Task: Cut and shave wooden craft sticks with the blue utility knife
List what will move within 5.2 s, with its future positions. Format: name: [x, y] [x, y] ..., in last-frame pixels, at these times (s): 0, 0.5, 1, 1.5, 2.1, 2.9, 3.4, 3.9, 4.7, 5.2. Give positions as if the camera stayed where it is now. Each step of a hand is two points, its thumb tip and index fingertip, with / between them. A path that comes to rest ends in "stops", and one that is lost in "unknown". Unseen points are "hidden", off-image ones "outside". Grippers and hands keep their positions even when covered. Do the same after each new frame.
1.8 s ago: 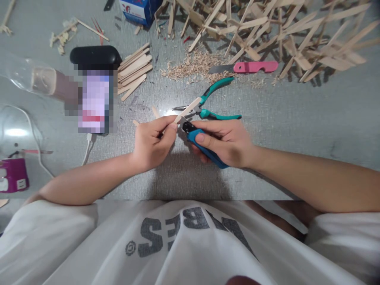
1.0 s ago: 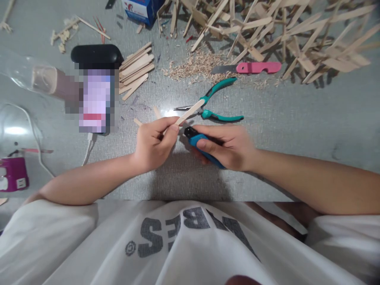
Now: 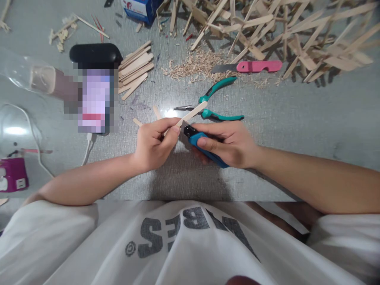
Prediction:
blue utility knife: [205, 146] [208, 144] [205, 146] [206, 147] [206, 146] [206, 146] [206, 146] [206, 145] [212, 135] [220, 142]
wooden craft stick: [186, 118] [185, 117] [187, 119] [186, 119] [185, 118] [182, 117] [183, 117] [182, 117] [182, 117] [181, 141]
left hand: [180, 124]/[187, 131] [178, 124]/[185, 128] [181, 125]/[188, 134] [179, 125]/[187, 133] [181, 122]/[187, 131] [175, 123]/[185, 128] [175, 125]/[184, 129] [174, 124]/[183, 129] [173, 125]/[184, 128] [174, 138]/[178, 143]
right hand: [194, 142]/[181, 142] [196, 138]/[183, 134] [194, 144]/[181, 143] [193, 144]/[180, 141] [193, 143]/[181, 140] [193, 141]/[183, 140] [193, 138]/[185, 140] [192, 139]/[182, 139] [201, 124]/[193, 124] [202, 144]/[228, 129]

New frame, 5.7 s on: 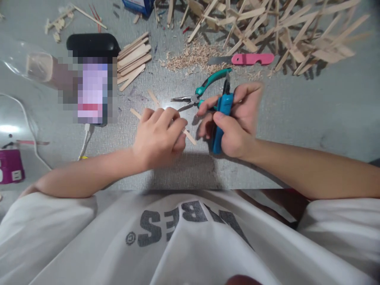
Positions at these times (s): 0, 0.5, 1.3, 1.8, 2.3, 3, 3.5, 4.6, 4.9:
blue utility knife: [223, 115] [209, 125] [215, 144] [224, 152] [236, 151] [228, 152] [202, 141] [206, 146] [212, 145]
wooden craft stick: [186, 133] [186, 131] [186, 128] [186, 128] [186, 127] [188, 130] [183, 106] [183, 111] [183, 113]
left hand: [181, 134]/[182, 127] [182, 169]/[198, 139] [186, 172]/[195, 140] [187, 171]/[191, 140] [184, 170]/[193, 139] [182, 163]/[196, 138] [179, 122]/[171, 117] [178, 118]/[180, 131] [177, 118]/[180, 129]
right hand: [210, 112]/[233, 108] [188, 124]/[201, 109] [195, 135]/[203, 142] [197, 138]/[202, 139] [205, 142]/[210, 148] [197, 135]/[202, 145] [184, 121]/[193, 130] [182, 126]/[187, 133] [184, 124]/[184, 129]

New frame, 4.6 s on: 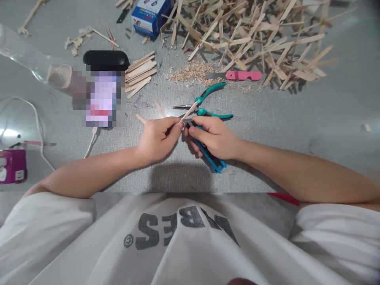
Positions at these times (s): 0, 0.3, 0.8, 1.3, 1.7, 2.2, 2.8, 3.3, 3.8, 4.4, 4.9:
blue utility knife: [205, 149] [211, 147] [210, 150] [206, 157] [206, 155] [210, 154] [209, 152] [209, 145] stops
left hand: [180, 123]/[181, 135] [179, 123]/[181, 134] [179, 122]/[181, 134] [180, 129]/[182, 135] [183, 132]/[179, 138] [182, 130]/[180, 139] [182, 128]/[183, 136] [189, 126]/[183, 138] [185, 126]/[184, 134] stops
right hand: [184, 130]/[188, 137] [185, 129]/[186, 133] [185, 129]/[186, 135] [186, 132]/[188, 138] [185, 135]/[192, 141] [185, 132]/[196, 140] [186, 129]/[194, 139] stops

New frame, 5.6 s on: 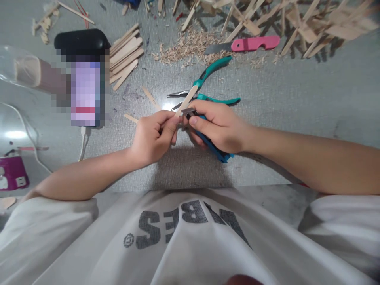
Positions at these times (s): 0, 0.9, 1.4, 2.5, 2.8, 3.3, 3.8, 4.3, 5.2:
blue utility knife: [209, 139] [212, 146] [215, 149] [213, 145] [214, 144] [215, 143] [215, 143] [213, 143] [213, 137]
left hand: [181, 116]/[182, 126] [181, 119]/[181, 123] [177, 126]/[178, 137] [185, 121]/[181, 135] [187, 120]/[182, 132] [189, 119]/[183, 131] [181, 120]/[182, 131] [180, 121]/[181, 133] [178, 121]/[180, 134]

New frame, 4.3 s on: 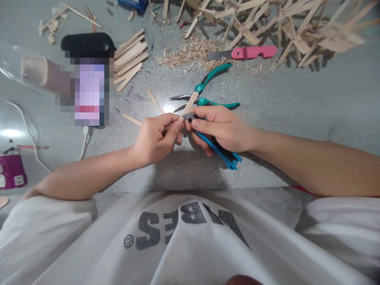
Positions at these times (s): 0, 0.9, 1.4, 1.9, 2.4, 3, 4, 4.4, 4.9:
blue utility knife: [214, 145] [215, 139] [212, 145] [212, 144] [213, 145] [211, 134] [212, 143] stops
wooden craft stick: [185, 112] [185, 113] [185, 112] [186, 113] [186, 112] [184, 108] [187, 114] [187, 119] [188, 120]
left hand: [182, 122]/[183, 135] [180, 123]/[181, 136] [187, 119]/[183, 133] [181, 121]/[182, 134] [180, 122]/[182, 132] [183, 114]/[180, 126] [183, 122]/[182, 131] [182, 130]/[176, 139] [183, 132]/[173, 146]
right hand: [184, 122]/[191, 131] [186, 115]/[192, 124] [183, 126]/[188, 132] [184, 127]/[187, 132] [184, 128]/[186, 133] [195, 97]/[192, 135] [179, 133]/[192, 142] [174, 136]/[200, 145] [180, 139]/[204, 143]

